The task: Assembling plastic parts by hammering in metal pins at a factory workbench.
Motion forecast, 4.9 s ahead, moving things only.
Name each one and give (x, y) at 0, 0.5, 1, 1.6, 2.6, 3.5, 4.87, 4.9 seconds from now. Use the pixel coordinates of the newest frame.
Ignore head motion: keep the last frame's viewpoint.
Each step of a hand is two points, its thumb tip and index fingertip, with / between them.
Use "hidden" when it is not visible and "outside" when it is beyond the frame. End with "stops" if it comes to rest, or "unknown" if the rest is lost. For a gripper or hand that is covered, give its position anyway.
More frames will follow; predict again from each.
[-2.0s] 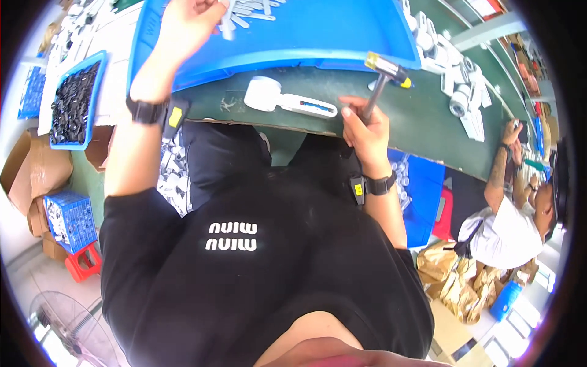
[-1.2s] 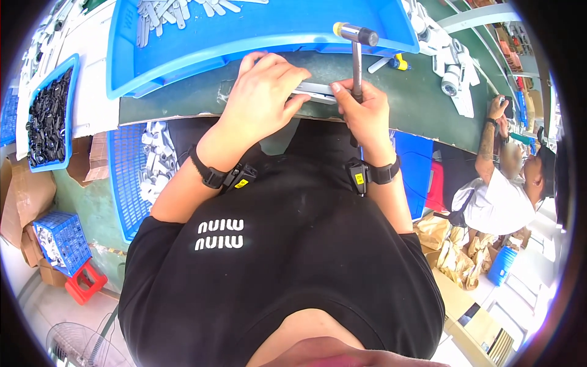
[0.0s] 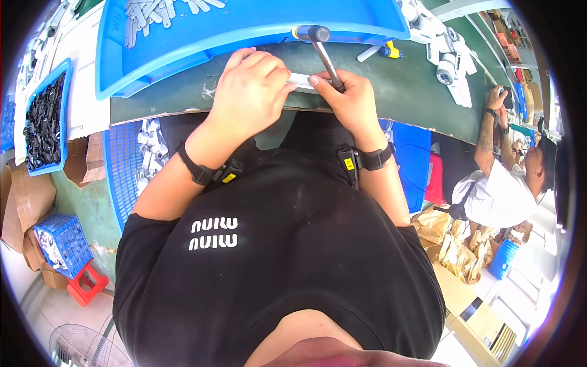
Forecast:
small mallet with yellow and black tips: (324, 55) (319, 53) (408, 105) (341, 97) (372, 74) (327, 70) (359, 94) (354, 92)
white plastic handle housing with round head: (293, 84) (276, 78) (279, 78) (279, 78) (296, 71) (290, 77) stops
flat gray plastic strip: (299, 80) (304, 81) (312, 82) (309, 80) (280, 73) (276, 78) stops
left hand: (290, 86)/(285, 77) (304, 89)/(296, 85) (301, 88)/(302, 81) (300, 88)/(299, 79) (270, 84)/(276, 70) (278, 86)/(275, 74) (283, 87)/(266, 60) (283, 87)/(267, 60)
right hand: (314, 80)/(318, 80) (310, 79)/(317, 80) (388, 134)/(410, 105) (350, 126)/(350, 97) (360, 109)/(373, 75) (339, 104)/(336, 72) (334, 119)/(332, 85) (334, 117)/(332, 83)

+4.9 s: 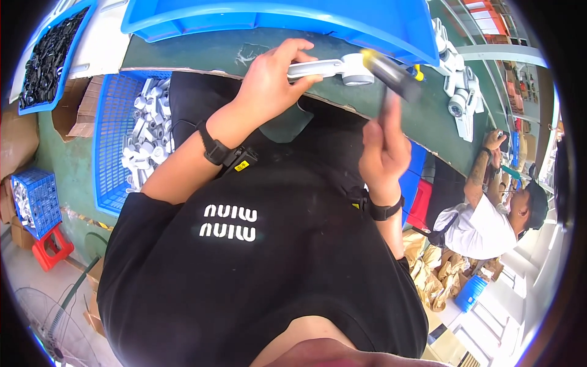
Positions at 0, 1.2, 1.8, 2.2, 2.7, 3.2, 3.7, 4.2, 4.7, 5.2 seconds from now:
small mallet with yellow and black tips: (388, 97) (375, 83) (393, 66) (392, 72) (388, 79) (390, 84) (394, 61) (393, 60) (378, 56) (361, 60)
white plastic handle housing with round head: (334, 68) (337, 72) (335, 67) (310, 67) (361, 73) (361, 73) (361, 73) (342, 68) (335, 69) (336, 70)
flat gray plastic strip: hidden hidden hidden hidden hidden hidden (356, 77) (346, 71) (335, 74) (332, 74)
left hand: (316, 77)/(309, 46) (315, 79)/(301, 45) (319, 68)/(308, 36) (333, 85)/(345, 73) outside outside (337, 69)/(342, 64) (329, 76)/(333, 59) (322, 77)/(316, 68) (320, 77)/(314, 70)
right hand: (362, 116)/(370, 84) (355, 113)/(364, 82) (386, 88)/(395, 65) (384, 94)/(390, 70) (371, 99)/(376, 77) (373, 102)/(374, 82) (365, 82)/(358, 74) (363, 77)/(359, 70) (354, 81)/(350, 78) (346, 81)/(345, 79)

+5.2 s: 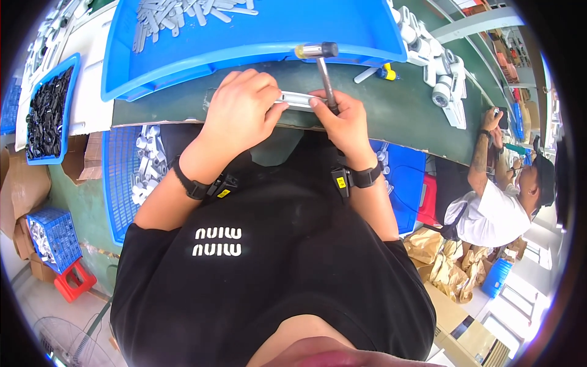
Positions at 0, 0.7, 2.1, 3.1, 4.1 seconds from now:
small mallet with yellow and black tips: (325, 75) (327, 70) (362, 125) (375, 96) (304, 104)
white plastic handle housing with round head: (284, 102) (279, 104) (301, 114) (309, 93) (301, 93)
flat gray plastic strip: (295, 98) (304, 97) hidden (288, 87) (277, 91)
left hand: (282, 105)/(275, 100) (290, 104)/(296, 97) (308, 110)/(314, 101) (284, 96)/(283, 85) (285, 97)/(275, 64)
right hand: (312, 100)/(313, 98) (313, 102)/(314, 93) (354, 158)/(365, 133) (373, 136)/(380, 101) (325, 136)/(314, 103)

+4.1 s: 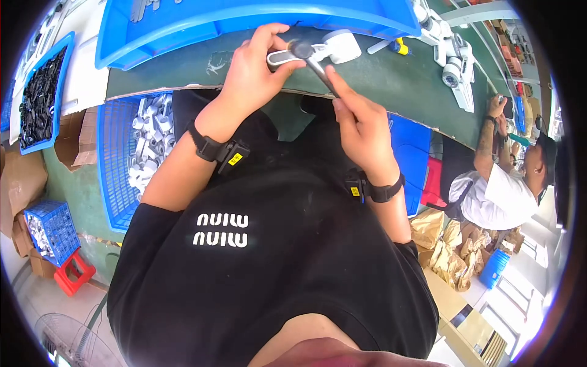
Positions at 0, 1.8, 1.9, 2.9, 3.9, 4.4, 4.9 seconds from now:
small mallet with yellow and black tips: (317, 70) (398, 86) (417, 90) (455, 99) (409, 59) (399, 48) (391, 49)
white plastic handle housing with round head: (319, 52) (210, 87) (146, 122) hidden hidden hidden hidden
white plastic handle housing with round head: (456, 86) (456, 86) (456, 86) (431, 102) (303, 67) (303, 67) (314, 73)
flat gray plastic strip: hidden hidden hidden hidden hidden (343, 14) (336, 68)
left hand: (295, 64)/(286, 28) (169, 99)/(183, 83) (128, 140)/(128, 119) (148, 159)/(148, 160) outside (329, 15)/(323, 9) (334, 72)/(336, 53)
right hand: (339, 104)/(329, 68) (382, 102)/(393, 84) (398, 103)/(405, 93) (433, 109)/(437, 100) (390, 75)/(385, 66) (377, 69)/(367, 54) (361, 68)/(357, 65)

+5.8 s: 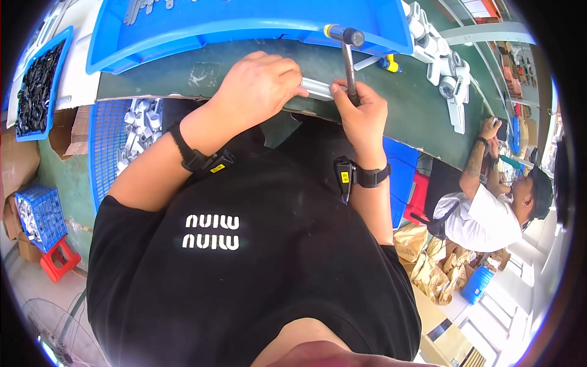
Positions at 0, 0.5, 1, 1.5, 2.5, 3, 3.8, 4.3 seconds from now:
small mallet with yellow and black tips: (349, 61) (339, 61) (346, 63) (382, 110) (362, 100) (370, 106) (377, 118) (388, 83)
white plastic handle housing with round head: (305, 90) (282, 79) (285, 80) (286, 80) (330, 86) (332, 85) (336, 87) (314, 78)
flat gray plastic strip: (314, 86) (316, 86) (322, 88) (321, 89) (314, 84) (316, 84) (313, 86) (302, 69)
left hand: (301, 93)/(291, 85) (302, 89)/(296, 83) (301, 91)/(307, 87) (301, 90)/(306, 88) (289, 89)/(299, 81) (292, 89)/(305, 81) (299, 93)/(301, 63) (285, 79)/(294, 51)
right hand: (335, 86)/(335, 86) (330, 85)/(330, 86) (344, 94)/(345, 82) (372, 148)/(379, 119) (366, 129)/(369, 100) (371, 138)/(378, 110) (363, 136)/(371, 114) (381, 109)/(389, 85)

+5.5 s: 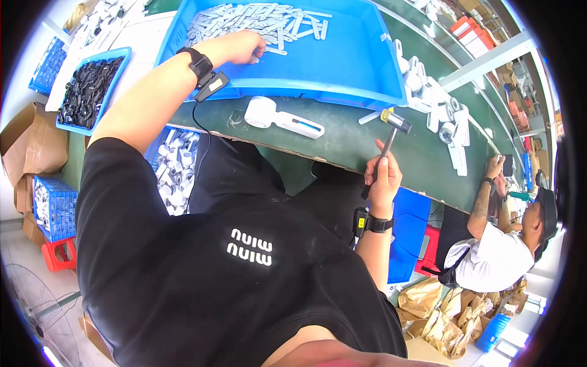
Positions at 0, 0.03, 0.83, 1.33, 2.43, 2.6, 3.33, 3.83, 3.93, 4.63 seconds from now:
small mallet with yellow and black tips: (389, 140) (389, 141) (337, 99) (344, 100) (334, 104) (340, 106) (328, 141) (360, 146) (355, 146) (341, 137)
white plastic handle housing with round head: (281, 118) (281, 118) (281, 118) (299, 129) (290, 117) (292, 116) (289, 116) (313, 129) (320, 127) (320, 125)
flat gray plastic strip: (254, 59) (254, 58) (305, 127) (302, 121) (309, 123) (310, 124) (305, 126) (305, 147) (303, 138) (302, 125)
left hand: (252, 59)/(260, 54) (251, 59)/(258, 53) (304, 127)/(308, 123) (288, 124)/(294, 106) (301, 131)/(301, 123) (301, 129)/(300, 124) (300, 128)/(298, 123) (290, 147)/(310, 149) (282, 139)/(300, 139) (294, 129)/(295, 123)
right hand: (384, 155)/(377, 141) (384, 155)/(377, 141) (314, 125)/(310, 118) (322, 122)/(322, 124) (318, 124)/(323, 125) (331, 131)/(337, 119) (337, 170)/(342, 141) (353, 173)/(363, 148) (350, 173)/(359, 148) (337, 170)/(343, 142)

